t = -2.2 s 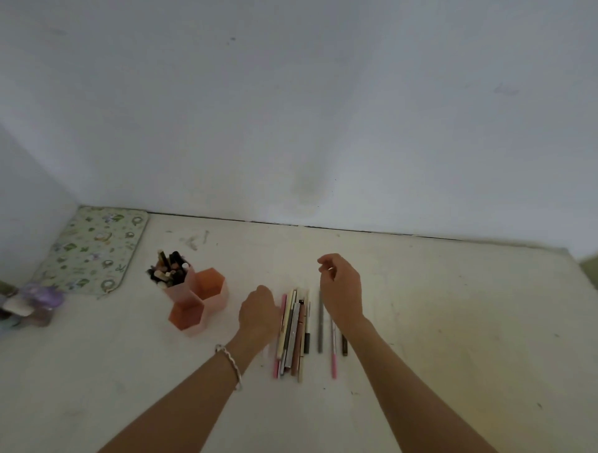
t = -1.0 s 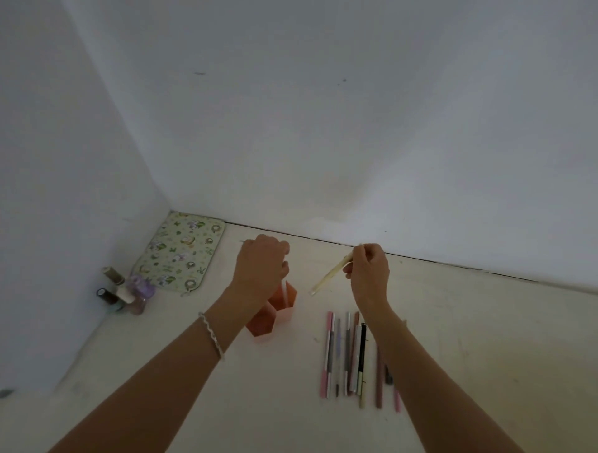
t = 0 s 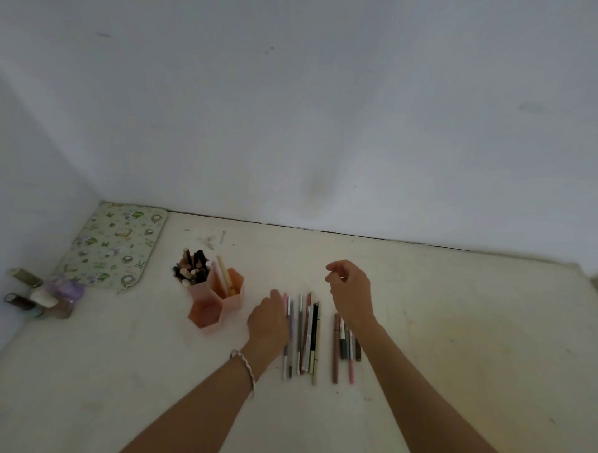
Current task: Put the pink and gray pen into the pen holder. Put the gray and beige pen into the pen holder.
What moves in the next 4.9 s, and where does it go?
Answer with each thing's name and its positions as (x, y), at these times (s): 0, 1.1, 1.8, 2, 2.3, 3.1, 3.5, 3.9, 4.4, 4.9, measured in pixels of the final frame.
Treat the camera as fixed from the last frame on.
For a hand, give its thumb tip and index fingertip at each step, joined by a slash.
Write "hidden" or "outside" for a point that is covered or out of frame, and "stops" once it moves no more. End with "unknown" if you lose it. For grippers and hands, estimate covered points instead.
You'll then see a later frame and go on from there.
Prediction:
light pink and silver pen: (285, 313) (229, 244) (242, 263) (246, 268) stops
slim gray and white pen: (299, 334) (283, 268) (250, 266) (242, 266) (242, 266) (242, 266) (242, 266) (242, 266) hidden hidden
lavender pen: (291, 337) (291, 337) (291, 337) (291, 337) (291, 337) (295, 271) (227, 233) (223, 243) (220, 253) (218, 261)
slim beige pen: (316, 350) (316, 350) (316, 350) (316, 350) (316, 350) (316, 350) (322, 301) (266, 261) hidden hidden
gray pen with clear cap: hidden (297, 340) (297, 340) (297, 340) (297, 340) (297, 340) (297, 340) (297, 340) (297, 340) (289, 313)
left hand: (284, 308)/(279, 302) (237, 230)/(233, 221) (262, 252)/(266, 243) (291, 299)/(292, 291) (299, 311)/(293, 301) (291, 244)/(289, 225) (228, 217)/(222, 195) (219, 247)/(219, 229) (262, 258)/(262, 256) (302, 317)/(297, 312)
right hand: (336, 277)/(327, 270) (296, 227)/(299, 233) (302, 246)/(300, 233) (334, 258)/(328, 248) (351, 284)/(344, 278) (319, 309)/(317, 304) (328, 266)/(331, 258) (290, 238)/(298, 228) (292, 267)/(287, 255) (352, 292)/(343, 286)

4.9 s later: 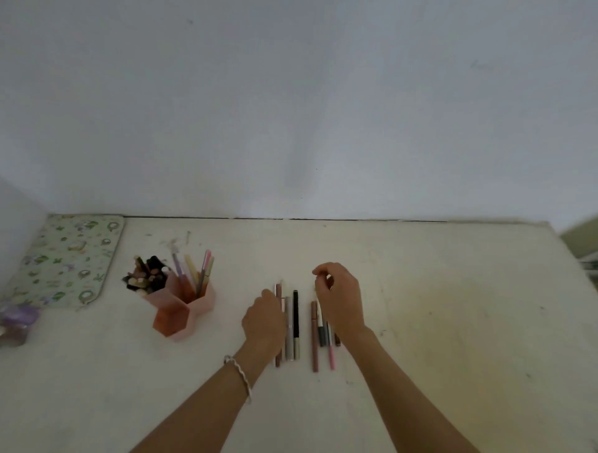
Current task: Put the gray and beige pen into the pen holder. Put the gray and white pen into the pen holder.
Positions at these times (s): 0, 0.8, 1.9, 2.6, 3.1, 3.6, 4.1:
gray pen with clear cap: (252, 310) (229, 263) (150, 254) hidden hidden hidden hidden
slim white and beige pen: (283, 322) hidden (254, 263) (227, 277) (209, 287) stops
reddish-brown pencil: (278, 325) (278, 325) (278, 325) (278, 325) (278, 325) (288, 275) (180, 224)
dark brown pen with silver cap: (337, 339) (337, 339) (337, 339) (337, 339) (337, 339) (337, 339) (317, 269)
left hand: (277, 310)/(272, 305) (233, 243)/(225, 205) (168, 240)/(156, 208) (214, 266)/(217, 256) (275, 296)/(268, 283) (289, 256)/(284, 224) (184, 211)/(158, 176)
right hand: (323, 278)/(314, 274) (279, 293)/(274, 277) (270, 225)/(277, 214) (237, 259)/(237, 249) (341, 265)/(336, 257) (343, 301)/(344, 302) (324, 258)/(338, 236)

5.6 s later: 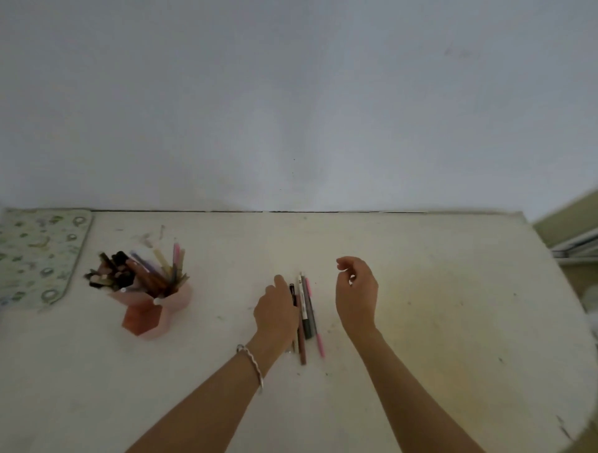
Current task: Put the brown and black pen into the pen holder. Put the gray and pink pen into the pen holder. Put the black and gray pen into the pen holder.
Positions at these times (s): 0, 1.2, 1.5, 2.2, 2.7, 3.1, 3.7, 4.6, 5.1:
thick light gray pen: hidden (150, 257) (155, 292) stops
bright pink and silver pen: (314, 317) (222, 233) (170, 263) (159, 262) (159, 262) (159, 262) hidden hidden hidden
black pen with cream cap: (294, 308) (294, 308) (294, 308) (294, 308) (284, 269) (274, 231) (127, 260) hidden hidden
dark gray pen: (309, 308) (309, 308) (309, 308) (309, 308) (309, 308) (317, 283) (204, 236) hidden hidden
brown pen with gold ring: (302, 341) (302, 341) (302, 341) (302, 341) (302, 341) (302, 341) (302, 341) (302, 341) (262, 244)
left hand: (287, 306)/(281, 288) (153, 256)/(151, 245) (95, 224)/(97, 195) (287, 297)/(282, 289) (284, 280)/(283, 263) (276, 237)/(277, 212) (138, 255)/(140, 244) (265, 299)/(260, 292) (272, 224)/(266, 207)
right hand: (347, 277)/(337, 262) (233, 219)/(247, 189) (167, 251)/(160, 232) (343, 266)/(331, 251) (341, 281)/(336, 272) (317, 291)/(320, 283) (237, 226)/(250, 198) (315, 253)/(307, 236) (287, 288)/(297, 274)

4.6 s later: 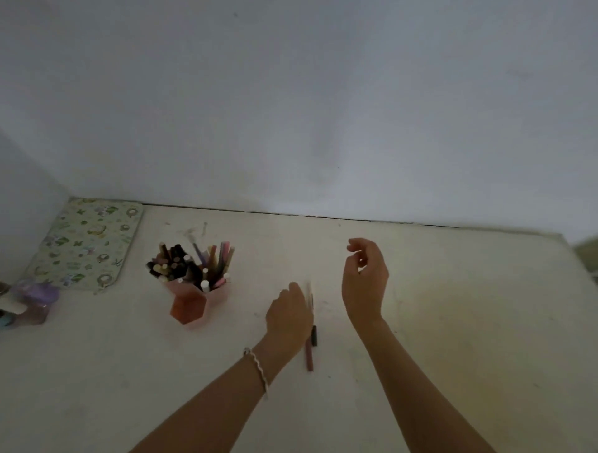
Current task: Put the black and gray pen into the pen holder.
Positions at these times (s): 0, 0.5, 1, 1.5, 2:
brown pen with gold ring: (309, 353) (319, 247) (191, 225) hidden hidden
white pen with dark cap: (312, 315) (312, 315) (298, 213) (222, 251) hidden
left hand: (302, 301)/(297, 293) (319, 229)/(316, 212) (201, 209)/(198, 189) (147, 219)/(153, 204) (173, 300)/(164, 243)
right hand: (356, 259)/(350, 242) (322, 292)/(332, 279) (301, 209)/(324, 180) (220, 246)/(224, 223) (223, 309)/(216, 268)

